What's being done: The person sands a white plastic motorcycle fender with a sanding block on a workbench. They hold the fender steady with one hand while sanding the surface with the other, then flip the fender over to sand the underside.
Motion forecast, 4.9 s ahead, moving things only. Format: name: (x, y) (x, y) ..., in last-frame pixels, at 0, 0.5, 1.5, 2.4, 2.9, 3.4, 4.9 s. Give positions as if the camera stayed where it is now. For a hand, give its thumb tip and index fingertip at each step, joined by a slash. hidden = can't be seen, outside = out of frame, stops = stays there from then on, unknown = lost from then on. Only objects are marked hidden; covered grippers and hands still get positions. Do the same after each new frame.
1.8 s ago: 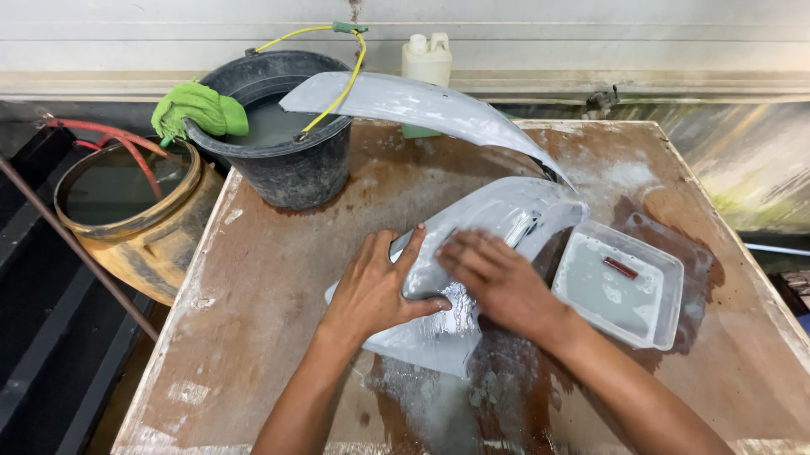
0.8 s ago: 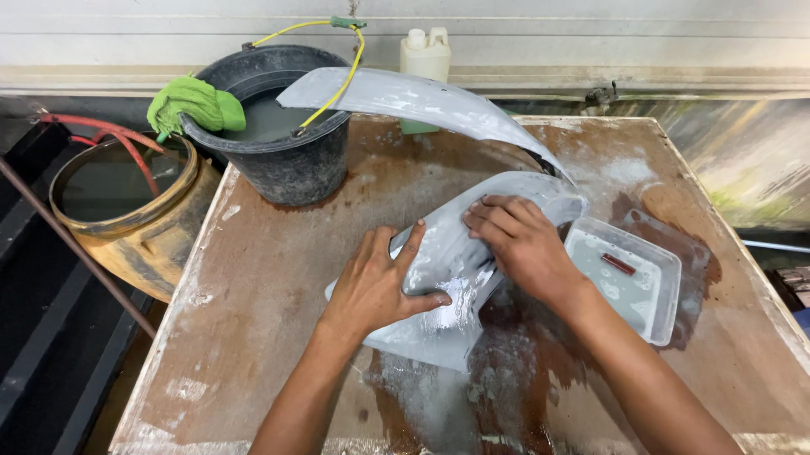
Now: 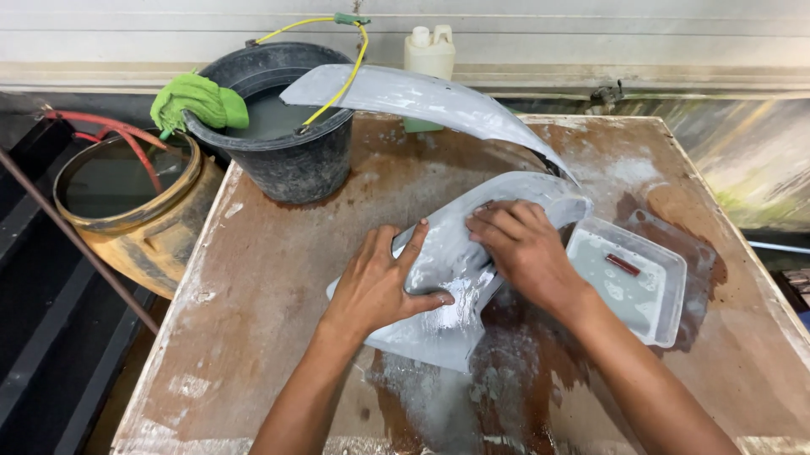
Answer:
wide white plastic motorcycle fender: (453, 258) (444, 259) (453, 258) (455, 253) (453, 259) (450, 240) (450, 248)
small dark sanding block: (486, 220) (467, 250) (497, 211) (469, 270) (492, 222) (457, 253) (489, 220)
left hand: (444, 301)/(422, 224) (444, 302)/(423, 225) (442, 302)/(422, 226) (442, 297)/(424, 223) (445, 305)/(423, 222) (441, 305)/(425, 222) (440, 294)/(439, 206)
right hand: (475, 231)/(467, 228) (465, 263)/(452, 267) (485, 223)/(474, 215) (459, 293)/(453, 287) (478, 242)/(472, 231) (448, 273)/(437, 268) (477, 236)/(468, 231)

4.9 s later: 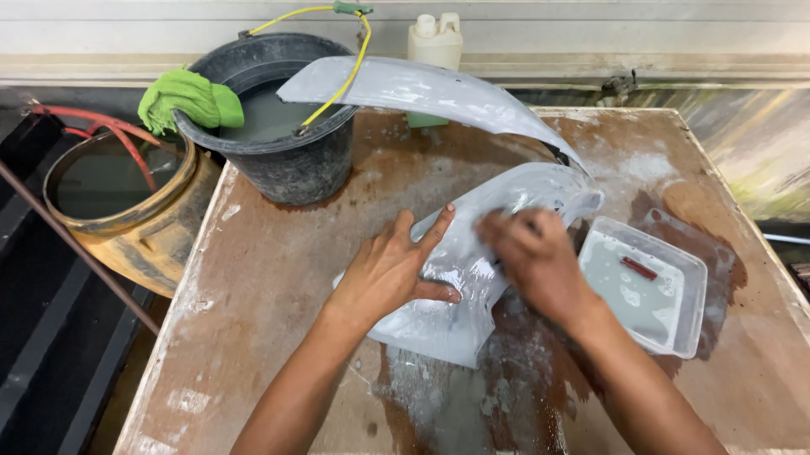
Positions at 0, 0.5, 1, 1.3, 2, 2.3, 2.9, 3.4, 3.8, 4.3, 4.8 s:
small dark sanding block: (502, 224) (483, 240) (511, 215) (510, 217) (504, 225) (496, 232) (480, 249) (511, 220) (519, 211) (513, 218) (479, 250)
right hand: (490, 241)/(480, 235) (469, 263)/(456, 259) (492, 235)/(483, 226) (490, 239)/(490, 233) (483, 243)/(477, 236) (475, 254)/(467, 248) (465, 273)/(463, 271) (495, 236)/(488, 233) (505, 230)/(490, 219) (499, 234)/(490, 229) (469, 273)/(451, 261)

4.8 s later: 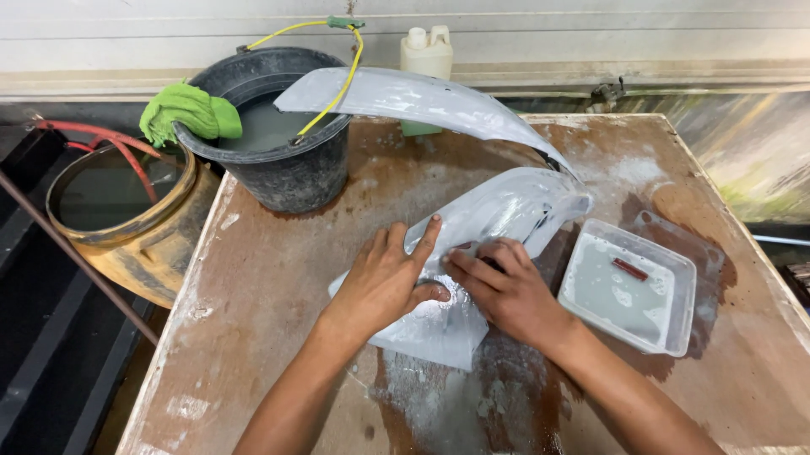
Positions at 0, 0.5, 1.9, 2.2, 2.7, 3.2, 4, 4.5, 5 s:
small dark sanding block: (471, 254) (500, 224) (523, 203) (514, 212) (520, 206) (482, 251) (477, 251) (476, 255) (507, 212)
right hand: (461, 277)/(444, 266) (490, 236)/(478, 234) (511, 212)/(503, 210) (499, 225)/(493, 229) (505, 217)/(499, 212) (461, 286)/(457, 254) (462, 280)/(453, 262) (463, 279)/(450, 262) (496, 231)/(485, 221)

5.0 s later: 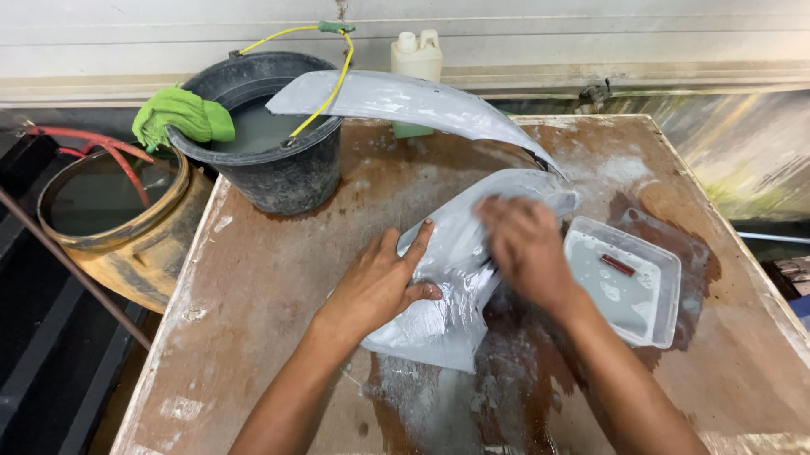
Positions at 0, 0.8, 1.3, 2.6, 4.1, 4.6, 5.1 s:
wide white plastic motorcycle fender: (452, 259) (451, 261) (452, 261) (453, 255) (445, 264) (425, 268) (440, 270)
small dark sanding block: (499, 211) (496, 207) (521, 203) (483, 268) (488, 222) (445, 267) (465, 234)
left hand: (434, 292)/(427, 223) (433, 296)/(428, 226) (434, 296)/(429, 226) (427, 284)/(413, 229) (380, 285)/(357, 261) (383, 288)/(359, 264) (407, 318)/(368, 260)
right hand: (489, 230)/(477, 220) (491, 228)/(473, 208) (513, 220)/(500, 197) (479, 295)/(459, 278) (483, 239)/(466, 219) (441, 289)/(415, 270) (459, 252)/(445, 242)

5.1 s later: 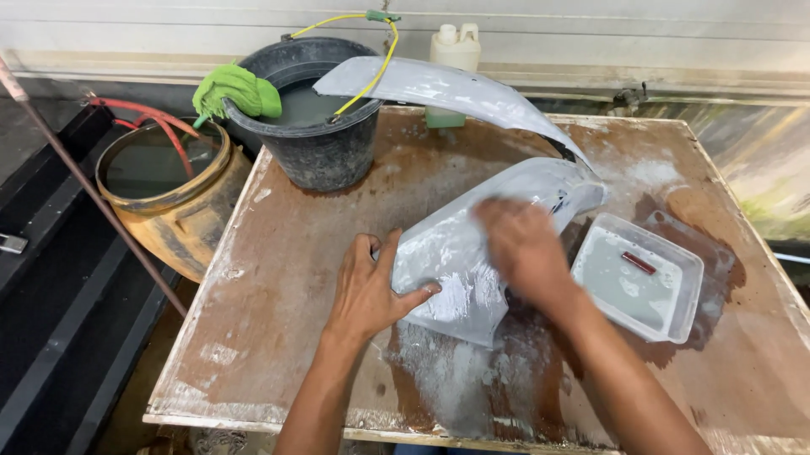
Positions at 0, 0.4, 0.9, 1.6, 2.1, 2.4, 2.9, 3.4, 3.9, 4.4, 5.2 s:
wide white plastic motorcycle fender: (466, 246) (467, 245) (471, 242) (464, 234) (441, 218) (436, 219) (448, 235) (457, 233) (449, 228) (435, 234) (443, 247)
small dark sanding block: (492, 212) (505, 196) (547, 188) (561, 191) (573, 188) (555, 189) (549, 196) (551, 200) (520, 165) (535, 190) (505, 240)
left hand: (431, 288)/(399, 231) (433, 289)/(397, 234) (427, 287)/(395, 233) (463, 260)/(423, 196) (425, 243)/(397, 175) (430, 244)/(398, 169) (482, 286)/(436, 185) (478, 280)/(454, 179) (471, 280)/(449, 176) (453, 242)/(413, 189) (443, 226)/(418, 192)
right hand: (486, 229)/(473, 219) (497, 211)/(486, 201) (543, 204)/(532, 181) (558, 200)/(546, 180) (573, 189)/(560, 169) (558, 194)/(547, 170) (548, 202)/(543, 177) (555, 206)/(544, 182) (517, 165)/(500, 159) (533, 190)/(524, 175) (500, 257)/(491, 233)

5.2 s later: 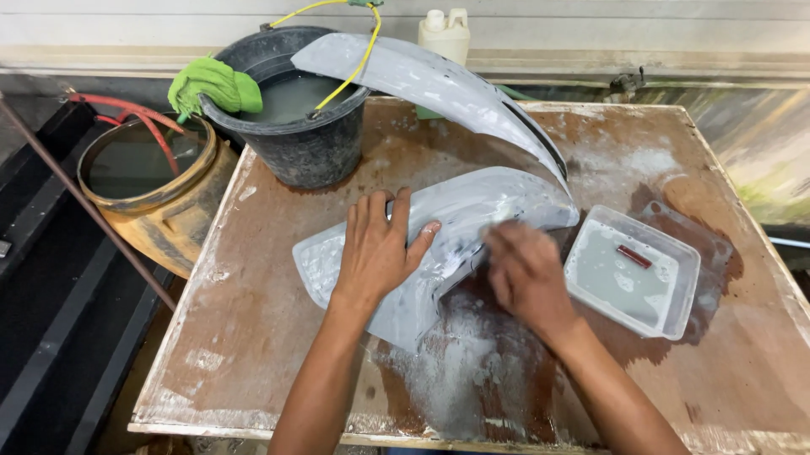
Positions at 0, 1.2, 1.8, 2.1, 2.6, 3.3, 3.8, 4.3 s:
small dark sanding block: (497, 240) (452, 270) (510, 214) (517, 206) (483, 229) (492, 212) (445, 256) (486, 216)
left hand: (433, 227)/(406, 190) (421, 225)/(409, 194) stops
right hand: (493, 257)/(483, 233) (455, 296)/(437, 278) (499, 229)/(490, 211) (511, 222)/(500, 200) (478, 244)/(465, 233) (487, 232)/(474, 218) (446, 285)/(428, 267) (485, 236)/(472, 220)

